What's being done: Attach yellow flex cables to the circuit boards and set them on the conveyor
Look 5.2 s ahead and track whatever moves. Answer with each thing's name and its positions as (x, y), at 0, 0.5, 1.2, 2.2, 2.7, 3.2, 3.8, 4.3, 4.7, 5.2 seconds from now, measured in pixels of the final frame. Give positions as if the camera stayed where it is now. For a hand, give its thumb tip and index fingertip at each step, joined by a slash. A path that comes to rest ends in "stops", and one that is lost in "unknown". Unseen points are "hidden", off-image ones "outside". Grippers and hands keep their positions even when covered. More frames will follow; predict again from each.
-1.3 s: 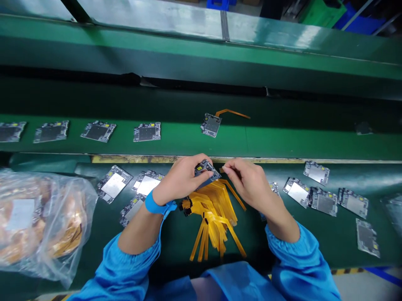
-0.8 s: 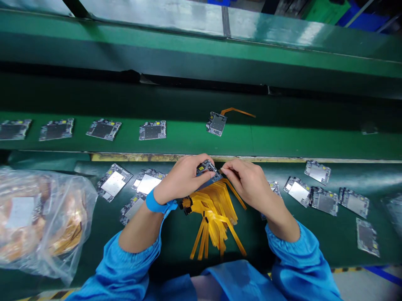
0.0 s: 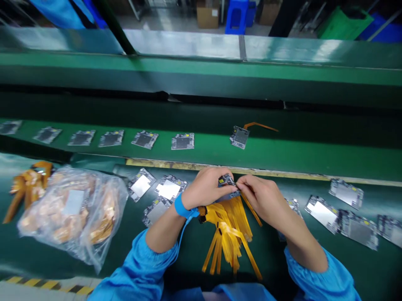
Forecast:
small dark circuit board: (228, 184) (223, 185) (218, 145) (233, 147) stops
small dark circuit board: (183, 141) (183, 141) (176, 144) (212, 158) (228, 164) (228, 166) (213, 157) (211, 159) (216, 162) (214, 170)
yellow flex cable: (237, 186) (235, 188) (258, 124) (262, 141) stops
yellow flex cable: hidden hidden hidden hidden hidden hidden hidden (219, 195) (225, 194) (236, 174)
left hand: (235, 188)/(231, 185) (233, 186)/(220, 187) (173, 140)/(173, 132) (211, 160)/(212, 166) (220, 168)/(228, 169) (221, 169)/(228, 169) (210, 157)/(208, 155) (211, 159)/(209, 158) (213, 161)/(212, 158) (217, 169)/(215, 170)
right hand: (239, 184)/(236, 189) (239, 186)/(237, 187) (230, 135)/(232, 127) (235, 156)/(235, 150) (239, 165)/(240, 159) (239, 167)/(242, 160) (226, 189)/(227, 194) (218, 198)/(219, 196) (220, 194)/(221, 198) (235, 173)/(234, 175)

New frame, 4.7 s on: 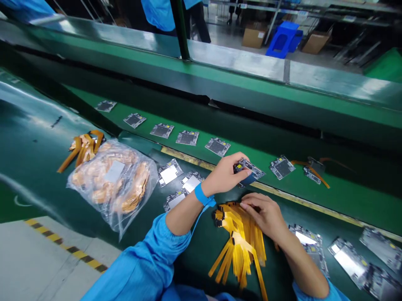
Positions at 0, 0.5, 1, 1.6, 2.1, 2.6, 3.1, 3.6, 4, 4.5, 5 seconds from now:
small dark circuit board: (249, 171) (245, 179) (245, 185) (247, 188) (250, 186) (267, 167) (284, 164) stops
small dark circuit board: (217, 146) (217, 146) (217, 146) (217, 146) (217, 146) (217, 146) (248, 154) (280, 174) (301, 179) (294, 180) (286, 180)
yellow flex cable: (242, 206) (283, 188) (279, 188) (279, 193) (265, 192) (297, 160) (358, 176) stops
left hand: (250, 170)/(248, 167) (251, 179)/(248, 179) (254, 186)/(249, 184) (255, 190)/(249, 188) (256, 192)/(246, 188) (245, 163)/(244, 151) (241, 159)/(242, 154) (249, 175)/(245, 180) (253, 174)/(259, 175) (253, 175)/(260, 177) (255, 177)/(260, 178)
right hand: (242, 203)/(241, 208) (269, 188)/(265, 189) (264, 188)/(260, 191) (262, 191)/(257, 194) (263, 192)/(260, 192) (285, 163)/(289, 158) (242, 164)/(251, 154) (261, 176)/(269, 169) (278, 180)/(272, 172) (281, 181)/(278, 177) (278, 183)/(277, 179)

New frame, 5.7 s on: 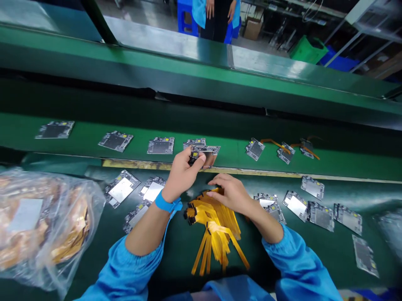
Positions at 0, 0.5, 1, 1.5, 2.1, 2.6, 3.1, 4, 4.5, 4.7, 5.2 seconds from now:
small dark circuit board: (205, 156) (210, 168) (217, 173) (217, 175) (218, 174) (235, 167) (276, 151) stops
small dark circuit board: (195, 145) (195, 145) (195, 145) (195, 145) (195, 145) (195, 145) (224, 149) (226, 167) (229, 168) (230, 168) (219, 162)
yellow flex cable: (214, 191) (228, 174) (230, 174) (227, 176) (228, 177) (253, 165) (299, 157) stops
left hand: (204, 156)/(202, 160) (217, 169)/(205, 175) (220, 176)/(208, 180) (220, 178)/(207, 181) (221, 177)/(205, 181) (219, 166)/(214, 159) (214, 164)/(212, 161) (219, 169)/(224, 168) (216, 170)/(226, 166) (215, 170)/(225, 166) (216, 165)/(219, 160)
right hand: (210, 193)/(209, 190) (229, 175)/(227, 174) (231, 173)/(229, 177) (227, 175)/(225, 181) (227, 176)/(225, 180) (244, 166)/(241, 165) (227, 158)/(228, 142) (228, 170)/(233, 160) (231, 169)/(230, 165) (232, 169)/(232, 166) (228, 171)/(229, 154)

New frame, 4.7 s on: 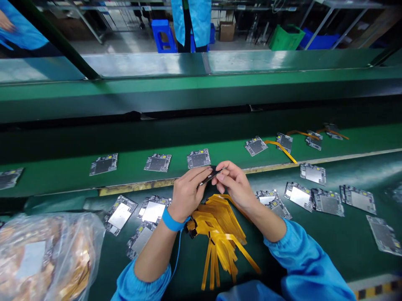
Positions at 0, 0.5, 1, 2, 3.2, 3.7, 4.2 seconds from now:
small dark circuit board: (211, 176) (201, 171) (184, 168) (203, 183) (209, 187) (208, 180) (213, 178)
yellow flex cable: hidden hidden (196, 218) (214, 179) hidden hidden (229, 172)
left hand: (204, 178)/(213, 172) (202, 174)/(205, 168) (189, 165)/(189, 169) (210, 182)/(204, 188) (219, 188)/(207, 189) (225, 191)/(211, 189) (205, 172)/(202, 164)
right hand: (216, 175)/(218, 171) (215, 177)/(215, 159) (202, 222)/(205, 220) (220, 177)/(219, 181) unknown

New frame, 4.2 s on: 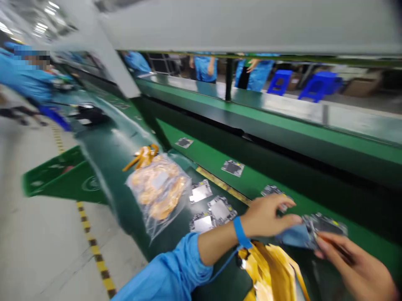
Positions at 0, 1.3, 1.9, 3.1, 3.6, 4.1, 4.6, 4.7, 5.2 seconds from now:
small dark circuit board: (300, 233) outside stops
small dark circuit board: (330, 227) (355, 254) (301, 222) (305, 222) (292, 205) (285, 197) (285, 207) (286, 213) (291, 227)
yellow flex cable: (339, 248) outside stops
yellow flex cable: hidden hidden hidden hidden hidden (250, 297) (280, 292) (299, 294) (324, 286)
left hand: (301, 223)/(296, 210) (297, 218)/(298, 216) (303, 227)/(296, 232) (302, 227)/(293, 233) (294, 209)/(288, 212) (286, 197)/(277, 202) (288, 204)/(273, 207) (292, 211)/(276, 213) (296, 229)/(279, 226)
right hand: (324, 243)/(323, 240) (351, 250)/(360, 240) (320, 231)/(320, 219) (318, 230)/(315, 226) (299, 237)/(294, 238) (251, 267)/(257, 272) (284, 262)/(276, 260) (304, 258)/(292, 252) (320, 246)/(312, 248)

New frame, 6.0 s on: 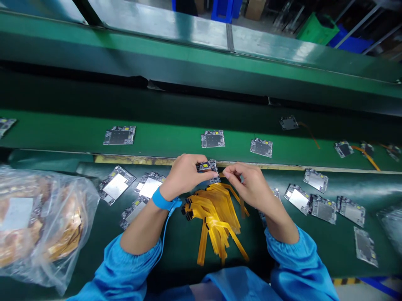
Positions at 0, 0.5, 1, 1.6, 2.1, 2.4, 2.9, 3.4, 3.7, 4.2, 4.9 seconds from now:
small dark circuit board: (208, 171) (209, 171) (203, 167) (191, 151) (178, 136) (169, 139) stops
small dark circuit board: (261, 148) (261, 148) (261, 148) (275, 147) (278, 153) (219, 170) (120, 231) stops
small dark circuit board: (213, 139) (213, 139) (213, 139) (213, 139) (213, 139) (213, 139) (213, 139) (237, 146) (239, 148) (238, 155) hidden
yellow flex cable: (241, 201) (239, 200) (229, 164) (220, 148) (208, 142) (200, 145) stops
left hand: (217, 172)/(200, 175) (216, 171)/(194, 172) (208, 156)/(198, 168) (196, 161)/(190, 148) (182, 143)/(179, 128) (252, 254)/(253, 243) unknown
right hand: (227, 172)/(225, 179) (226, 172)/(224, 177) (230, 167)/(228, 156) (271, 151)/(276, 142) (281, 151)/(289, 150) (226, 164)/(227, 165) (231, 141)/(229, 138) (251, 148)/(252, 137) (251, 154)/(251, 139) (263, 147)/(269, 142) (216, 220)/(213, 221)

